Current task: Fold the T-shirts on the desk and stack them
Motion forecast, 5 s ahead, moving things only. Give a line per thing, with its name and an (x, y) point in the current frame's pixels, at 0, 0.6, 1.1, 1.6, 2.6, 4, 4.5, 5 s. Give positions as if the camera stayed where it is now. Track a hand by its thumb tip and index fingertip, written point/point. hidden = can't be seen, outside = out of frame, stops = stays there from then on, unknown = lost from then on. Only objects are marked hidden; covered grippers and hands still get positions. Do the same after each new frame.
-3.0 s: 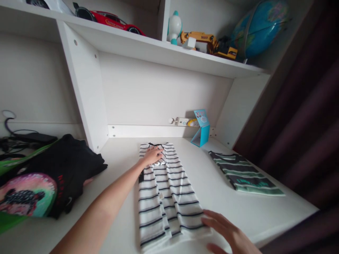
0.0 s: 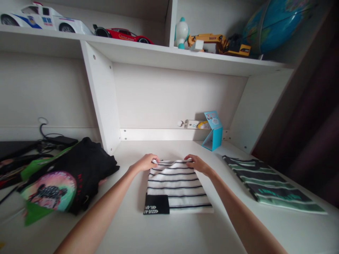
white T-shirt with black stripes: (176, 185) (176, 185) (175, 184) (179, 188) (169, 209) (206, 228) (217, 233) (218, 226)
left hand: (157, 166)/(159, 165) (154, 163)/(154, 159) (155, 163)/(155, 163) (149, 166)/(154, 163) (174, 179)/(173, 167) (172, 192)/(164, 179) (189, 234)/(189, 221) (191, 227)/(184, 209)
right hand: (185, 162)/(185, 161) (186, 162)/(186, 161) (189, 159)/(192, 160) (202, 209)/(199, 203) (181, 198)/(182, 180) (233, 206)/(233, 207) (238, 209)/(240, 211) (239, 211)/(231, 207)

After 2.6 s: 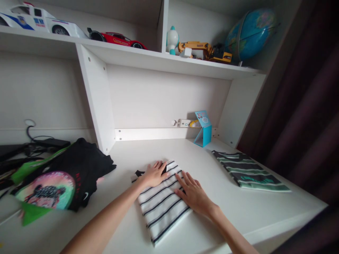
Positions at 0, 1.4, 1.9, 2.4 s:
white T-shirt with black stripes: (165, 198) (196, 208) (205, 211) (206, 205)
left hand: (169, 172)/(168, 162) (167, 182)/(160, 173) (183, 213)/(183, 205) (184, 208)/(178, 197)
right hand: (175, 188)/(176, 173) (219, 191)/(220, 192) (223, 192)/(225, 195) (224, 194)/(218, 192)

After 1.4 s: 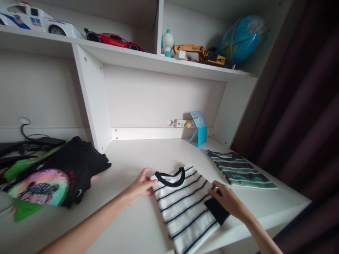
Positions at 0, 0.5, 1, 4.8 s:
white T-shirt with black stripes: (186, 205) (195, 206) (196, 201) (240, 170)
black T-shirt with round colorful print: (59, 173) (59, 173) (59, 173) (164, 166)
left hand: (159, 179)/(154, 171) (173, 209)/(174, 201) (175, 204)/(171, 194) unknown
right hand: (210, 189)/(211, 190) (213, 190)/(216, 192) (214, 191)/(209, 190) (186, 168)/(189, 155)

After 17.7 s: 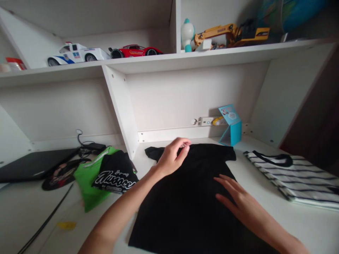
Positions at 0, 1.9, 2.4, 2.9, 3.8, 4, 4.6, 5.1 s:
black T-shirt with round colorful print: (193, 194) (210, 184) (215, 190) (196, 189) (194, 177) (194, 178) (195, 181) (198, 185)
left hand: (185, 153)/(190, 152) (160, 134)/(162, 138) (182, 140)/(182, 140) (175, 155)/(174, 150) (179, 157)/(179, 152) (179, 157)/(179, 152) unknown

